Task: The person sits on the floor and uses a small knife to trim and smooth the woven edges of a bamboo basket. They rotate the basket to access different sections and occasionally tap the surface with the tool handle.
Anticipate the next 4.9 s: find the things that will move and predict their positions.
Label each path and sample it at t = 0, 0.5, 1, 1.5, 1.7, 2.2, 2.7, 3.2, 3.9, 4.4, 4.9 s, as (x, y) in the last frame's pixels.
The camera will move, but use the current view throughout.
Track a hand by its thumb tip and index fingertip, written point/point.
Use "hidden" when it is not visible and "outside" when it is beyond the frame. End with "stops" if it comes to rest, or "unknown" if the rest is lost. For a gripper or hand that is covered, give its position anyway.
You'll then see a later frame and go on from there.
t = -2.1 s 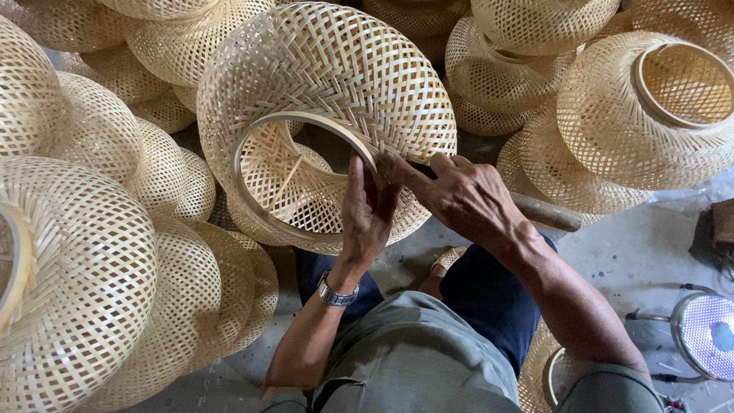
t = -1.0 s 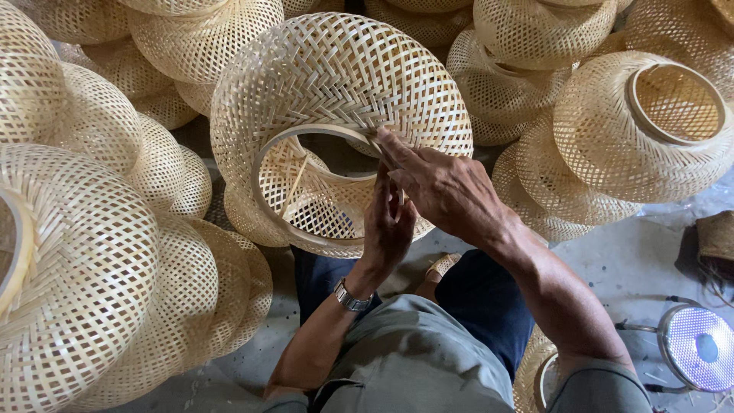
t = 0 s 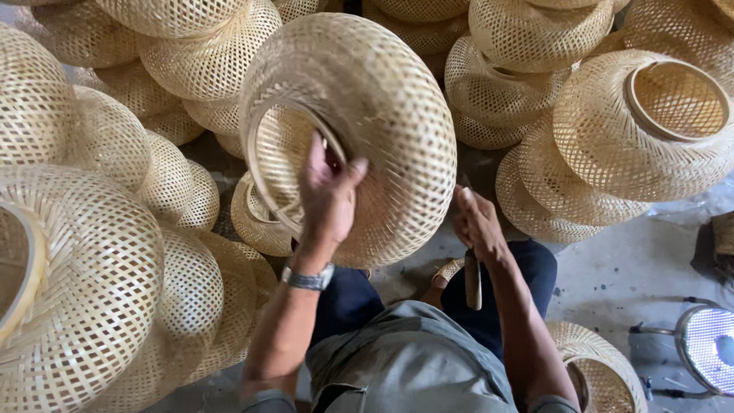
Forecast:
round woven bamboo basket: (349, 140) (346, 146) (349, 145) (349, 129) (348, 131) (376, 165) (379, 166) (378, 164) (369, 157) (358, 139) (346, 126)
knife with wooden handle: (471, 247) (446, 247) (438, 257) (476, 216) (454, 208) (514, 250) (540, 249) (540, 245) (503, 275) (446, 226) (430, 220)
left hand: (362, 159)/(345, 118) (311, 137)/(303, 111) (328, 202)/(322, 179) (318, 214)/(305, 190) (315, 215)/(301, 186) (313, 185)/(315, 193) (328, 188)/(316, 198) (333, 184)/(316, 196) (316, 184)/(310, 195) (315, 193)/(308, 194) (323, 201)/(307, 197)
right hand: (465, 188)/(447, 200) (427, 213)/(422, 176) (407, 219)/(416, 182) (446, 201)/(439, 172) (447, 214)/(455, 156) (443, 242)/(447, 187) (449, 236)/(434, 186) (454, 235)/(425, 194) (486, 206)/(483, 181) (442, 231)/(451, 183) (419, 223)/(438, 170)

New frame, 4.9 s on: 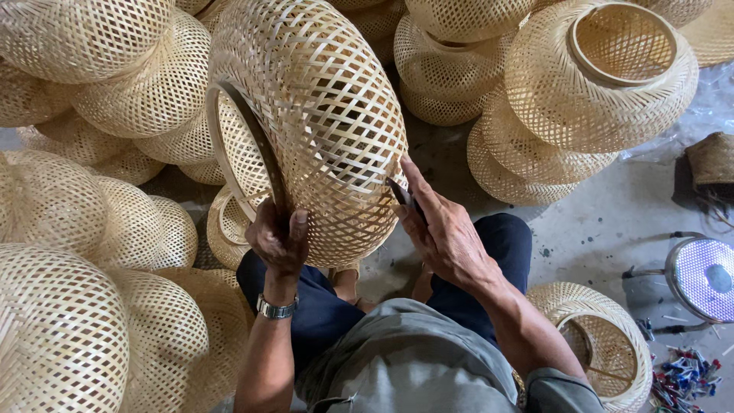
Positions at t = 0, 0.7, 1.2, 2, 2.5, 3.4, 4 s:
round woven bamboo basket: (310, 128) (312, 138) (315, 139) (329, 143) (333, 146) (341, 156) (323, 144)
knife with wooden handle: (411, 206) (418, 222) (435, 243) (440, 225) (439, 202) (436, 204) (427, 205)
left hand: (302, 208)/(287, 207) (307, 209)/(294, 205) (316, 209)/(301, 201) (292, 206)/(294, 213) (294, 208)/(299, 213) (305, 205)/(305, 218) (315, 210)/(301, 206)
right hand: (401, 212)/(408, 155) (392, 201)/(387, 162) (413, 190)/(404, 157) (408, 229)/(408, 205) (402, 202)/(406, 176) (403, 205)/(397, 181) (395, 205)/(408, 179)

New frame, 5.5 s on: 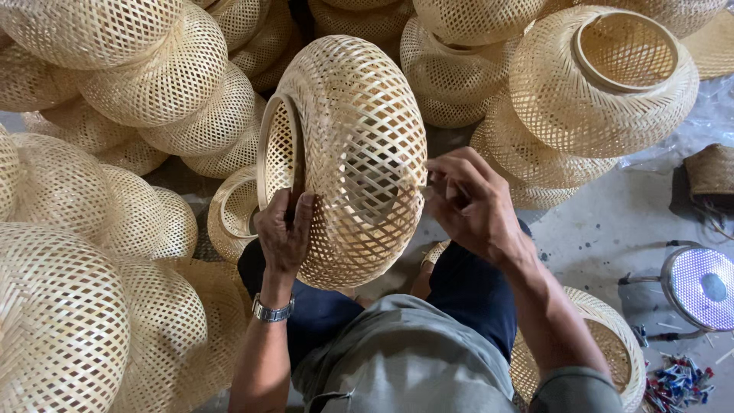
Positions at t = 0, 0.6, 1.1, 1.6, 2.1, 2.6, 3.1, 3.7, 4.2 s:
knife with wooden handle: (461, 193) (434, 214) (454, 203) (468, 185) (458, 267) (458, 245) (435, 234) (448, 235) (430, 236)
left hand: (307, 193)/(301, 213) (303, 193)/(298, 216) (312, 192)/(300, 212) (304, 187)/(296, 210) (287, 184)/(298, 206) (288, 192)/(299, 209) (295, 206)/(303, 227) (279, 206)/(303, 205) (278, 206)/(303, 210)
right hand: (422, 193)/(425, 165) (409, 213)/(395, 183) (408, 217)/(398, 187) (432, 181)/(434, 161) (445, 222)/(436, 219) (431, 232)/(428, 213) (391, 238)/(401, 211) (404, 232)/(409, 209) (398, 222)/(402, 207)

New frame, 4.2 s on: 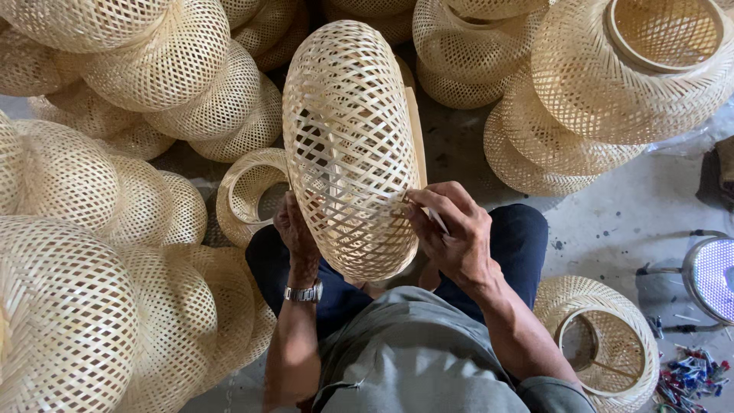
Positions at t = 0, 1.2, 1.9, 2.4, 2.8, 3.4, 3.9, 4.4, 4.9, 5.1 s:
round woven bamboo basket: (352, 150) (364, 153) (358, 152) (354, 155) (347, 141) (338, 133) (337, 137) (341, 131) stops
knife with wooden handle: (440, 224) (459, 185) (490, 171) (462, 213) (442, 216) (439, 235) (444, 237) (442, 241) (444, 235) (449, 232)
left hand: (287, 191)/(312, 194) (301, 161)/(312, 178) (314, 175)/(294, 151) (288, 167)/(311, 155) (279, 178)/(304, 197) (276, 196)/(300, 186) (292, 199)/(289, 177) (277, 201)/(300, 193) stops
right hand: (408, 209)/(412, 193) (418, 205)/(406, 173) (449, 160)/(452, 133) (432, 200)/(432, 178) (390, 223)/(405, 192) (387, 239)/(406, 201) (385, 248)/(407, 214) (383, 245)/(410, 207) (384, 241)/(403, 209) (401, 227)/(412, 202)

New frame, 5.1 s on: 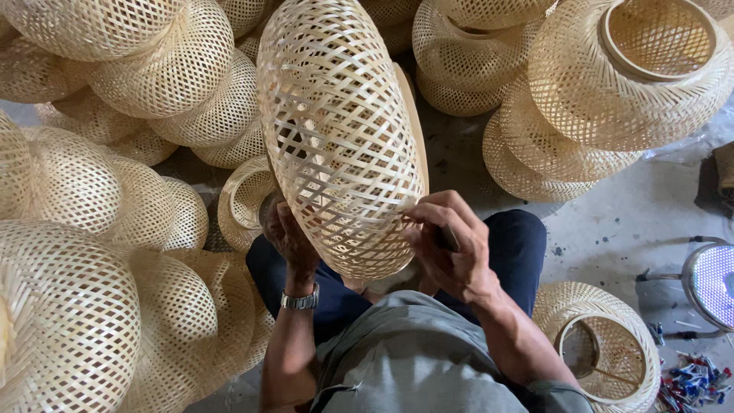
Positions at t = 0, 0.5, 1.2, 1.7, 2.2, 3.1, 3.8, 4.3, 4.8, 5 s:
round woven bamboo basket: (342, 134) (341, 132) (348, 132) (349, 138) (353, 148) (351, 140) (349, 149) (355, 153) (370, 166) (369, 164)
knife with wooden handle: (448, 237) (441, 235) (429, 219) (445, 212) (455, 234) (453, 215) (470, 218) (452, 228) (448, 203) (467, 189)
left hand: (281, 207)/(302, 196) (285, 207)/(300, 199) (305, 205)/(314, 201) (298, 196)/(310, 209) (287, 173)/(317, 169) (283, 183)/(313, 186) (285, 173)/(310, 172) (287, 172)/(310, 154) (302, 147)/(322, 153) (305, 135)/(323, 146)
right hand: (400, 233)/(411, 208) (413, 212)/(420, 197) (383, 223)/(395, 186) (407, 212)/(418, 176) (423, 224)/(429, 190) (396, 227)/(413, 201) (441, 195)/(447, 169) (430, 199)/(424, 195) (424, 196)/(417, 173) (426, 199)/(416, 168)

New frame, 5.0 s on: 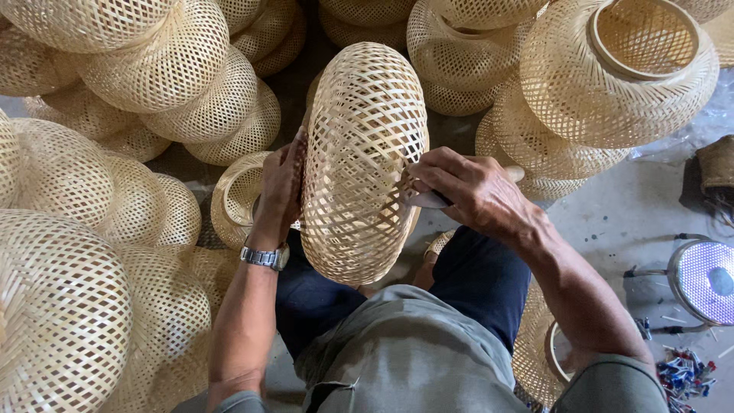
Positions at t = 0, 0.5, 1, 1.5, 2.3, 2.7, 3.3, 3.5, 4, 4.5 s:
round woven bamboo basket: (364, 163) (363, 162) (363, 161) (370, 147) (368, 145) (363, 139) (350, 130) (349, 129) (350, 133) (351, 135)
knife with wooden handle: (461, 188) (460, 183) (456, 185) (454, 188) (457, 185) (444, 185) (439, 178) (446, 174) (457, 172) (451, 169)
left hand: (300, 134)/(317, 145) (303, 130)/(311, 161) (305, 127)/(316, 156) (310, 122)/(316, 153) (324, 123)/(323, 152) (326, 134)/(321, 164) (319, 140)/(321, 162) (324, 138)/(321, 162) (326, 138)/(316, 164) (327, 136)/(322, 162)
right hand: (421, 197)/(410, 167) (425, 193)/(411, 165) (428, 198)/(417, 172) (415, 201)/(408, 169) (426, 184)/(410, 169) (410, 191)/(411, 163) (416, 181)/(410, 157) (407, 184)/(398, 155) (425, 176)/(404, 156) (422, 167)/(402, 154)

